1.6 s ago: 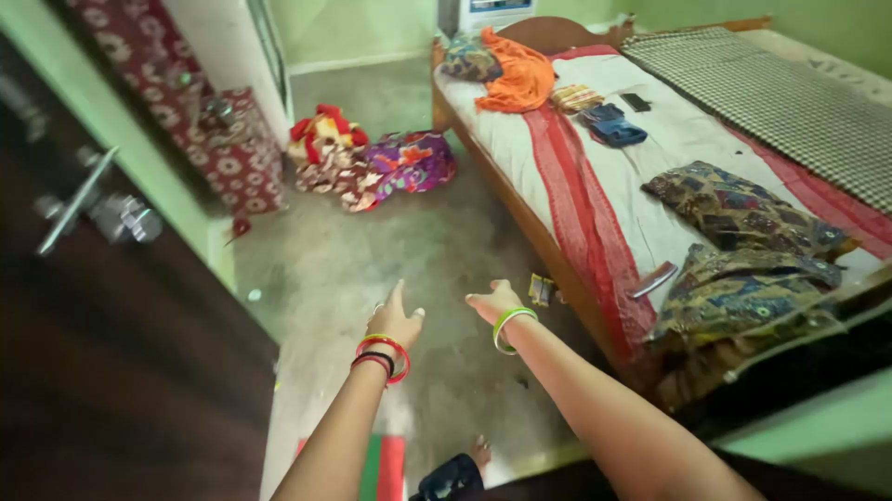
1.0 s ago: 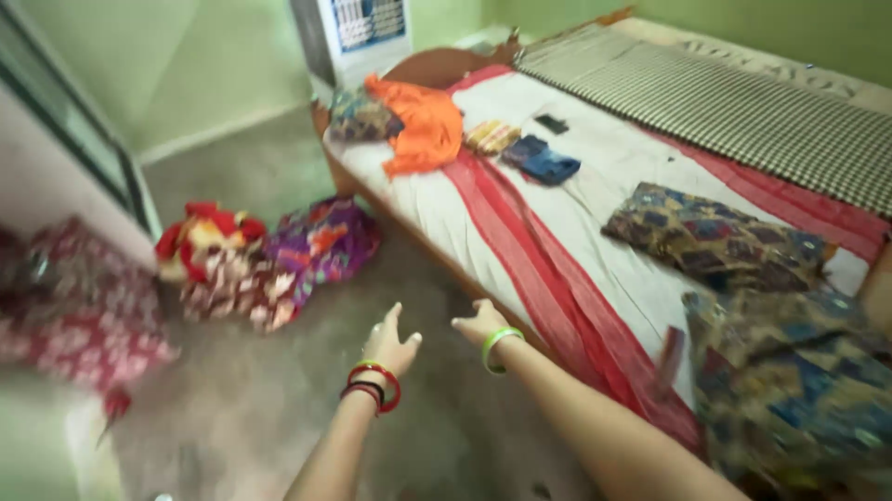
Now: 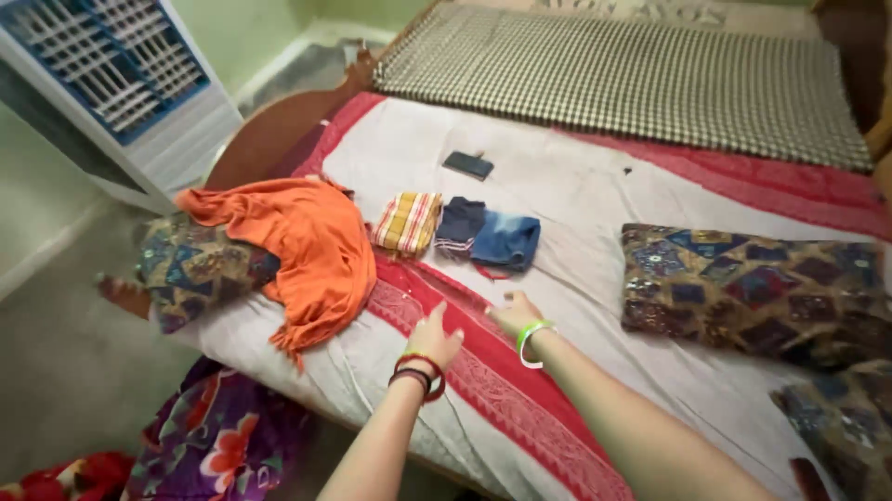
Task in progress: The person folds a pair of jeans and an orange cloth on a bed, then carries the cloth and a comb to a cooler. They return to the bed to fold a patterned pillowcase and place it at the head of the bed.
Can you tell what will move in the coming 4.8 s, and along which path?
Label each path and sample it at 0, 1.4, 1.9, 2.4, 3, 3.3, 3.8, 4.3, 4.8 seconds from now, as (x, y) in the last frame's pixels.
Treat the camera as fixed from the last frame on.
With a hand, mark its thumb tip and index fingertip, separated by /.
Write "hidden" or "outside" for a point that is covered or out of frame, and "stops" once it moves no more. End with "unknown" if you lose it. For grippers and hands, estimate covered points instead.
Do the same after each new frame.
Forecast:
folded blue jeans: (506, 241) (503, 218) (460, 180) (457, 203) (412, 171) (409, 188) (416, 202) (404, 185) (388, 176)
folded yellow plaid cloth: (408, 224) (408, 224) (408, 224) (408, 224) (426, 210) (433, 205) (439, 224) (413, 256) (413, 256)
orange cloth: (309, 250) (309, 250) (309, 250) (309, 250) (309, 250) (309, 250) (309, 250) (309, 250) (283, 213)
left hand: (460, 333)/(440, 299) (486, 233)/(481, 224) (443, 186)/(434, 196) (452, 223)/(427, 207) (405, 185)/(380, 188) (402, 203)/(376, 198) (413, 216)/(403, 228) (382, 209)/(361, 203) (334, 292)/(319, 302)
right hand: (486, 312)/(508, 295) (510, 225)/(520, 230) (475, 187)/(471, 198) (463, 218)/(487, 227) (420, 189)/(424, 195) (416, 210)/(449, 214) (424, 215)/(427, 232) (415, 198)/(453, 188) (355, 240)/(359, 227)

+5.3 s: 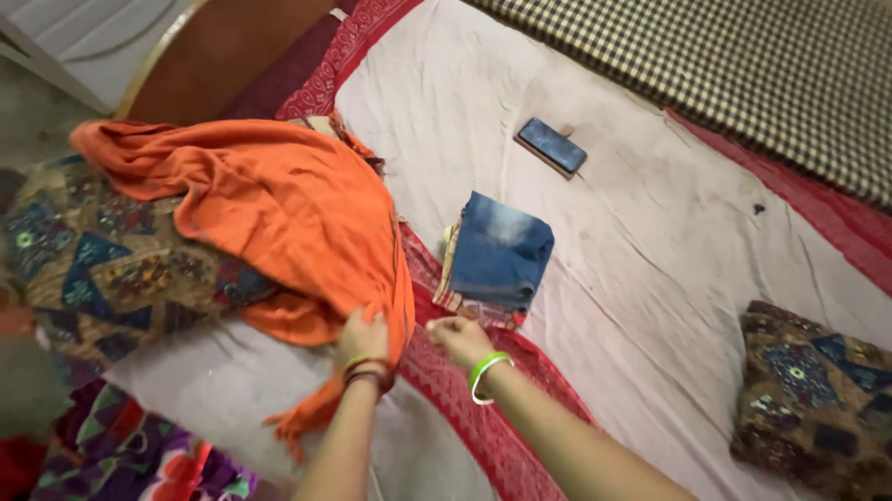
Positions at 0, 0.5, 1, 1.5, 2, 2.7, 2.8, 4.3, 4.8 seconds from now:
orange cloth: (307, 230) (330, 240) (393, 287) (341, 212) (381, 265) (398, 280) (402, 283) (432, 219) (465, 190)
left hand: (379, 314)/(366, 311) (416, 294)/(433, 305) (331, 225)/(316, 247) (397, 195)/(401, 200) (375, 174)/(365, 178) (315, 146)/(330, 133) (299, 125)/(322, 114) (531, 50)/(524, 19) (381, 71)/(382, 74)
right hand: (427, 324)/(431, 324) (493, 299)/(486, 306) (492, 360)/(476, 370) (351, 311)/(420, 202) (394, 227)/(404, 219) (479, 331)/(466, 325) (480, 323)/(471, 323) outside outside

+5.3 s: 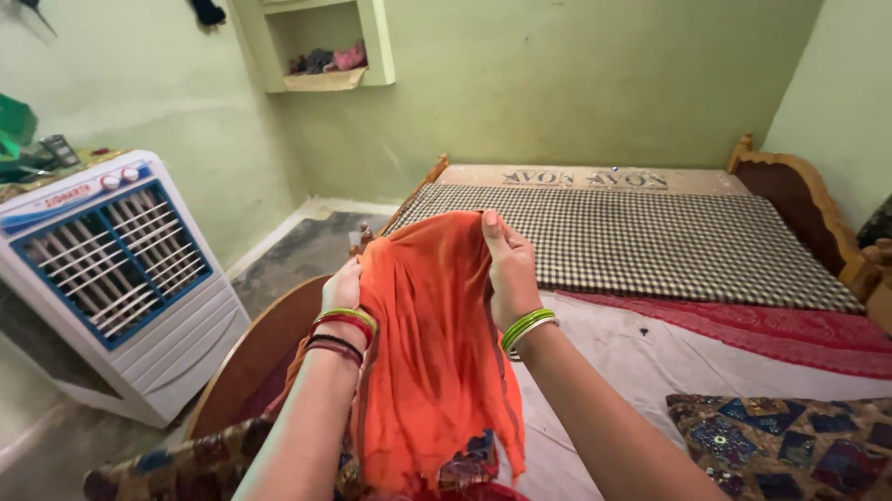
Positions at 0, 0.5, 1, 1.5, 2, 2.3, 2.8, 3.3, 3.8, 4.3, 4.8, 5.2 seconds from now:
orange cloth: (432, 348) (488, 308) (487, 314) (430, 391) (418, 402) (435, 438) (433, 434) (411, 404) (409, 360) (416, 347) (438, 466) (424, 463)
left hand: (368, 258)/(376, 247) (432, 206)/(442, 186) (467, 230)/(483, 213) (429, 283)/(445, 276) (370, 335)/(361, 336) (383, 363)/(383, 370) (342, 336)/(343, 332) (341, 278)/(346, 263) (350, 215)/(361, 204) (373, 190)/(354, 173) (390, 379)/(427, 407) (343, 387)/(348, 376)
right hand: (490, 217)/(469, 221) (539, 201)/(518, 199) (484, 252)/(477, 241) (434, 310)/(430, 294) (420, 329)/(414, 318) (433, 371)/(418, 358) (438, 368)/(426, 365) (428, 353)/(418, 349) (431, 323)/(419, 316) (437, 284)/(426, 272) (407, 358)/(406, 350) (426, 354)/(415, 363)

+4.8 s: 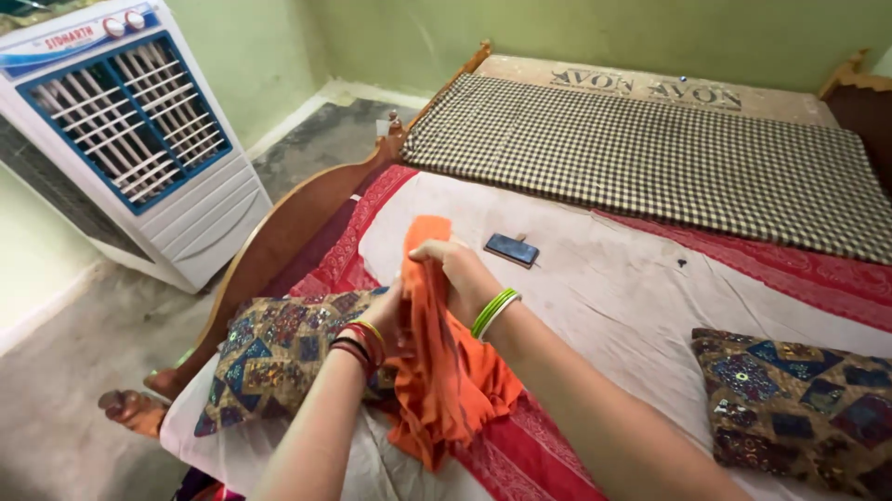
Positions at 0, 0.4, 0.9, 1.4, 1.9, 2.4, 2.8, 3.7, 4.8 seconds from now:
orange cloth: (439, 355) (427, 350) (385, 369) (382, 384) (412, 358) (449, 324) (447, 323) (456, 359) (451, 322)
left hand: (400, 272)/(434, 303) (353, 274)/(359, 266) (301, 247)/(304, 253) (283, 248)/(292, 274) (344, 333)/(331, 331) (425, 344)/(400, 309) (383, 297)/(385, 301) (449, 295)/(458, 290) (396, 310)/(405, 324)
right hand: (420, 250)/(419, 243) (440, 246)/(428, 256) (442, 312)/(436, 316) (421, 340)/(409, 347) (470, 211)/(457, 217) (467, 190)/(443, 195) (496, 187)/(466, 194) (479, 227)/(462, 233) (500, 193)/(477, 196)

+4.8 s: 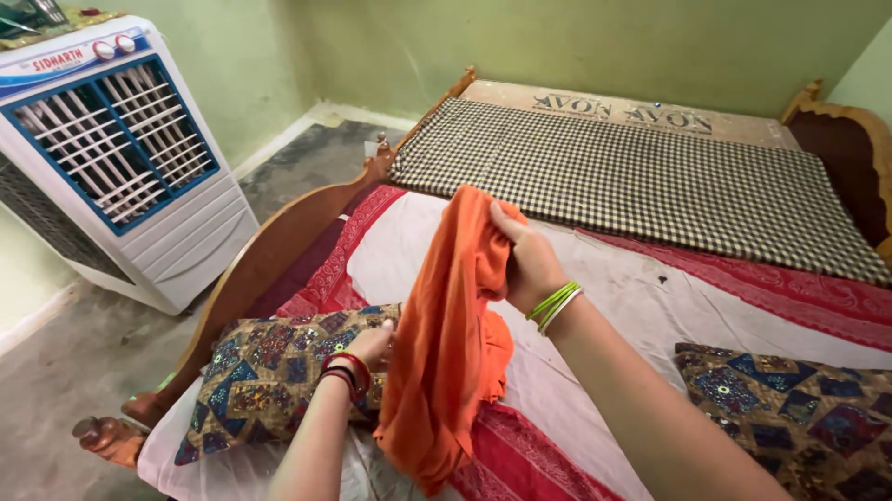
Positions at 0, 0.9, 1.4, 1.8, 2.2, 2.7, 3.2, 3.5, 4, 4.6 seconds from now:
orange cloth: (446, 334) (437, 328) (425, 346) (438, 327) (441, 328) (424, 372) (401, 377) (409, 369) (410, 340) (438, 319)
left hand: (389, 323)/(398, 338) (345, 251)/(345, 250) (392, 231)/(397, 243) (380, 321)/(378, 339) (401, 318)/(395, 342) (301, 259)/(309, 261) (296, 270)/(293, 282) (255, 243)/(257, 233) (328, 254)/(258, 208) (416, 234)/(398, 164)
right hand: (496, 206)/(473, 209) (536, 198)/(526, 199) (427, 261)/(420, 251) (448, 217)/(439, 206) (450, 217)/(441, 206) (472, 266)/(485, 277) (498, 211)/(505, 218) (518, 187)/(529, 176) (508, 231)/(550, 190) (421, 229)/(444, 191)

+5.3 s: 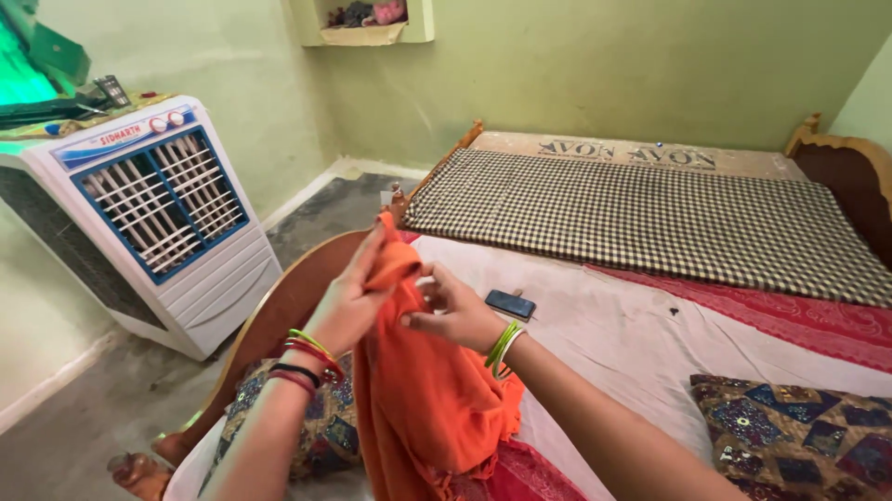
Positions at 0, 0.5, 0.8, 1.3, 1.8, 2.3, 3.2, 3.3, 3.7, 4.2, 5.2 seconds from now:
orange cloth: (425, 383) (404, 370) (413, 368) (398, 304) (422, 330) (404, 319) (434, 326) (435, 321) (438, 356) (474, 314) (486, 347)
left hand: (389, 279)/(379, 220) (402, 313)/(340, 224) (382, 272)/(321, 200) (331, 238)/(254, 196) (411, 369)/(370, 307) (373, 327)/(362, 305) (409, 365)/(410, 335) (412, 370)/(411, 351) (378, 333)/(415, 319) (430, 314)/(446, 309) (483, 352)/(443, 324)
right hand: (406, 323)/(408, 291) (434, 275)/(426, 290) (393, 253)/(395, 235) (418, 342)/(427, 333) (437, 287)/(426, 266) (450, 268)/(448, 247) (449, 293)/(457, 260) (455, 284)/(457, 256) (476, 325)/(464, 314) (501, 304)/(494, 295) (498, 346)/(499, 349)

